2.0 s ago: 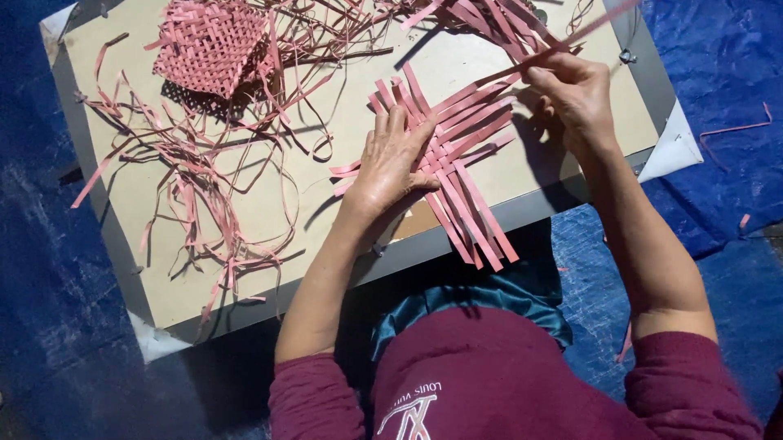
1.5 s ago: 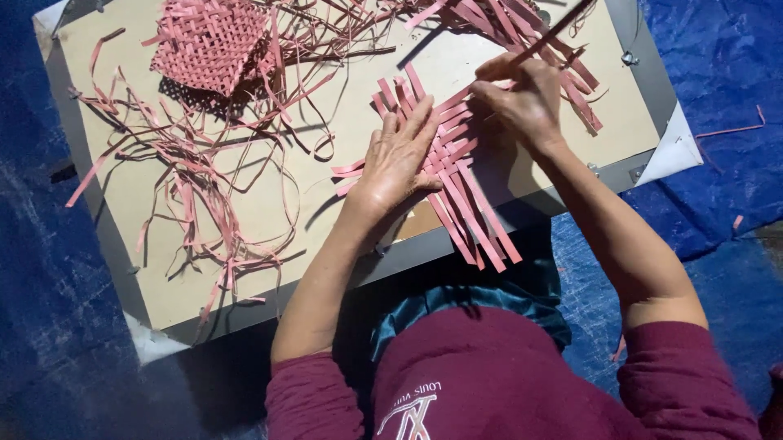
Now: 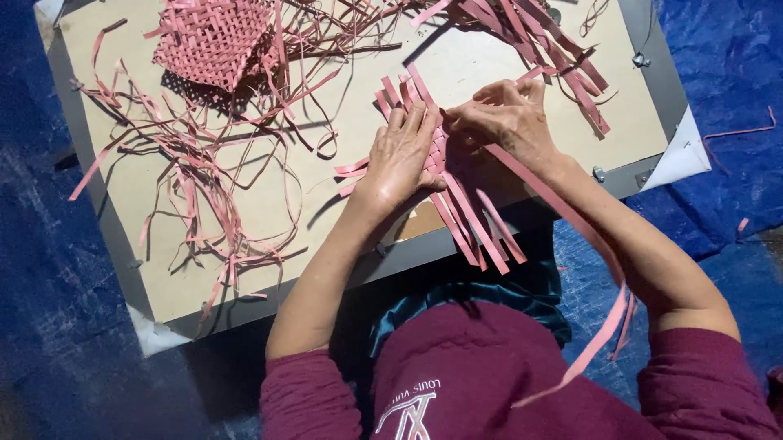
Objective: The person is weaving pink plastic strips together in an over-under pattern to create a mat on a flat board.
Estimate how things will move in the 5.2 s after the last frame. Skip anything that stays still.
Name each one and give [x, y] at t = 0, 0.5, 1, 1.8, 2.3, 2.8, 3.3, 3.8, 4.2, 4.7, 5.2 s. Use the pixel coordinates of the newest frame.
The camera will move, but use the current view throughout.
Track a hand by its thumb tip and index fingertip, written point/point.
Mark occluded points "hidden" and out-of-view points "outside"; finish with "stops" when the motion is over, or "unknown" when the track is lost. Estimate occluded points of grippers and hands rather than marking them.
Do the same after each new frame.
long pink plastic strip: [593, 238] [560, 243] [541, 241] [536, 249] [540, 249] [544, 247] [540, 253] [552, 248] [534, 249] [537, 246] [559, 239]
left hand: [445, 185]/[434, 110] [444, 187]/[433, 110] [441, 191]/[438, 115] [416, 115]/[439, 97] [446, 168]/[429, 120] [451, 181]/[432, 122] [442, 184]/[434, 119] [439, 182]/[431, 111] [438, 185]/[429, 113] [431, 176]/[429, 120] [436, 173]/[427, 119]
right hand: [459, 131]/[450, 111] [478, 127]/[447, 116] [460, 134]/[461, 127] [459, 136]/[463, 132] [461, 135]/[465, 135] [460, 134]/[465, 135] [476, 136]/[464, 125] [464, 129]/[466, 131] [455, 178]/[445, 111] [488, 124]/[449, 117] [477, 128]/[444, 110]

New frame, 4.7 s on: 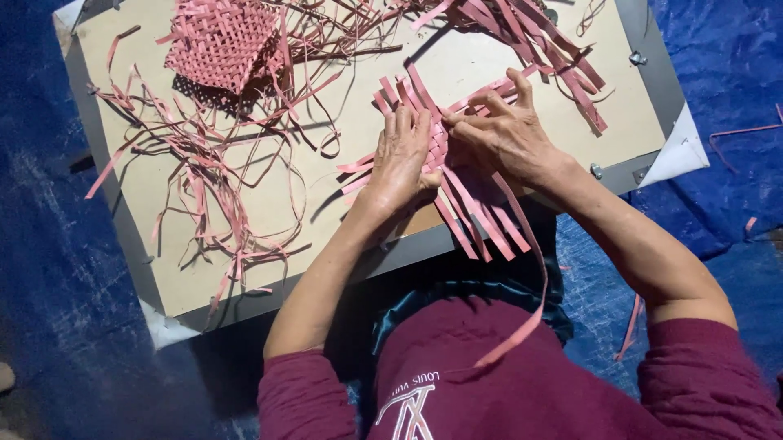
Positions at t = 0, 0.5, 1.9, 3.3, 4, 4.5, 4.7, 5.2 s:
partly woven pink mat with loose ends: [436, 147] [438, 148] [439, 155] [422, 162] [431, 154] stops
long pink plastic strip: [533, 242] [555, 235] [595, 217] [599, 160] [580, 81] [575, 111] [564, 112] [511, 75]
left hand: [430, 175]/[428, 120] [435, 172]/[426, 119] [423, 124]/[448, 103] [417, 219]/[401, 178] [455, 200]/[434, 172] [400, 145]/[417, 116] [410, 140]/[418, 137] [414, 128]/[412, 127]
right hand: [485, 123]/[447, 116] [475, 128]/[442, 110] [476, 140]/[449, 128] [482, 172]/[445, 140] [473, 100]/[469, 86] [469, 115]/[454, 102] [469, 120]/[451, 110] [475, 113]/[455, 89]

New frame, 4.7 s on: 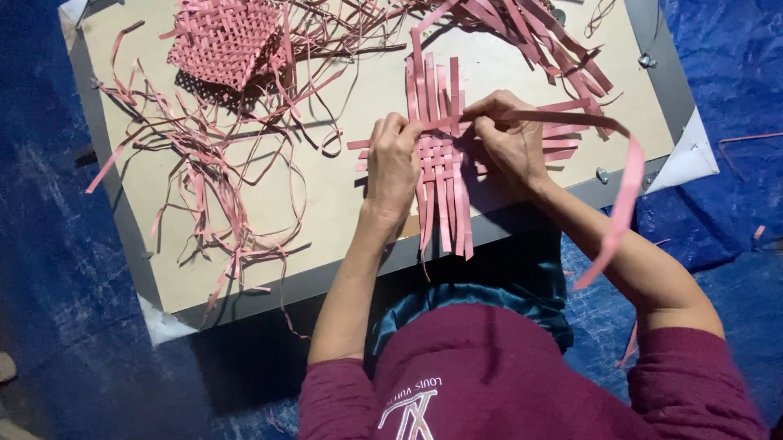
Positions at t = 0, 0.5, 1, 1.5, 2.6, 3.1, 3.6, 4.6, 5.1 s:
long pink plastic strip: [569, 117] [516, 78] [479, 27] [546, 53] [562, 114] [548, 134] [546, 127] stops
left hand: [412, 143]/[421, 140] [417, 130]/[414, 129] [398, 136]/[407, 123] [397, 130]/[406, 119] [441, 143]/[417, 118] [434, 144]/[414, 121] [379, 165]/[402, 127] [435, 178]/[401, 134] [444, 169]/[400, 132]
right hand: [472, 123]/[454, 113] [478, 116]/[459, 92] [419, 88]/[411, 37] [443, 96]/[455, 97] [460, 108]/[449, 107] [458, 128]/[455, 127] [455, 134]/[460, 131] [452, 129]/[458, 129] [454, 123]/[460, 130]

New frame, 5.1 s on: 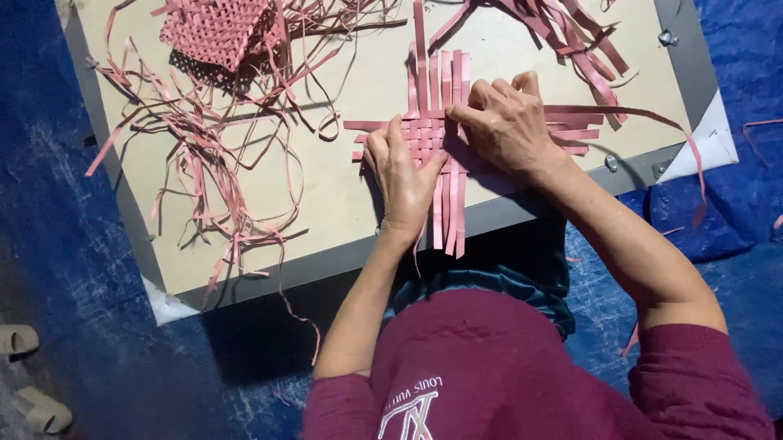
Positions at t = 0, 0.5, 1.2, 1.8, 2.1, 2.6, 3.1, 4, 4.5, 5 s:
partly woven pink mat with loose ends: [434, 139] [439, 137] [438, 137] [443, 144] [438, 147] [435, 150] [436, 150] [441, 151] stops
long pink plastic strip: [548, 109] [544, 109] [545, 108] [553, 109] [569, 91] [505, 33] [434, 52] outside outside outside
left hand: [443, 155]/[396, 116] [429, 153]/[421, 112] [452, 157]/[410, 109] [445, 125]/[449, 101] [444, 118]/[440, 109] [444, 110]/[440, 110] [437, 102]/[440, 102] [437, 104]/[445, 94] [436, 105]/[441, 93] [435, 102]/[437, 101]
right hand: [453, 107]/[459, 115] [451, 113]/[456, 107] [459, 111]/[461, 115] [459, 109]/[461, 112] [461, 103]/[460, 104] [453, 130]/[440, 129] [452, 82]/[460, 79] [447, 75]/[454, 74] [438, 67]/[451, 54] [439, 71]/[451, 45]

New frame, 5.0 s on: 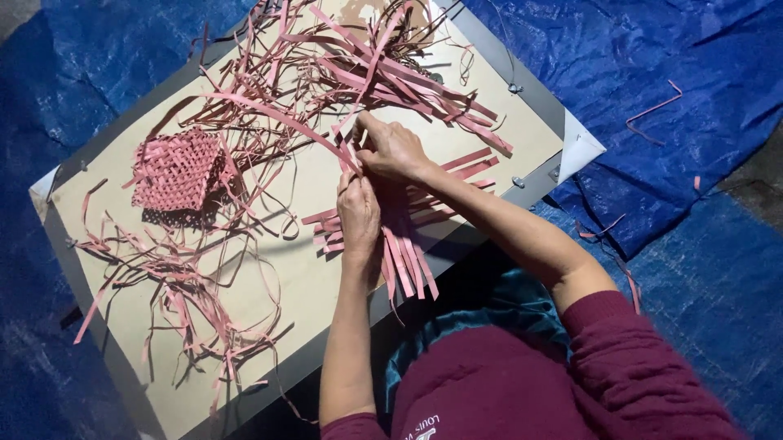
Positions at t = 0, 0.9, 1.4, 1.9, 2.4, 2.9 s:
long pink plastic strip: [294, 123] [291, 117] [473, 150] [442, 145] [455, 146] [427, 155]
left hand: [366, 178]/[368, 177] [363, 174]/[366, 166] [376, 188]/[370, 181] [387, 200]/[376, 193] [387, 209]/[369, 186] [388, 203]/[366, 185]
right hand: [360, 156]/[363, 136] [393, 185]/[368, 162] [374, 198]/[363, 193] [392, 193]/[382, 180] [391, 194]/[379, 181] [426, 170]/[411, 159]

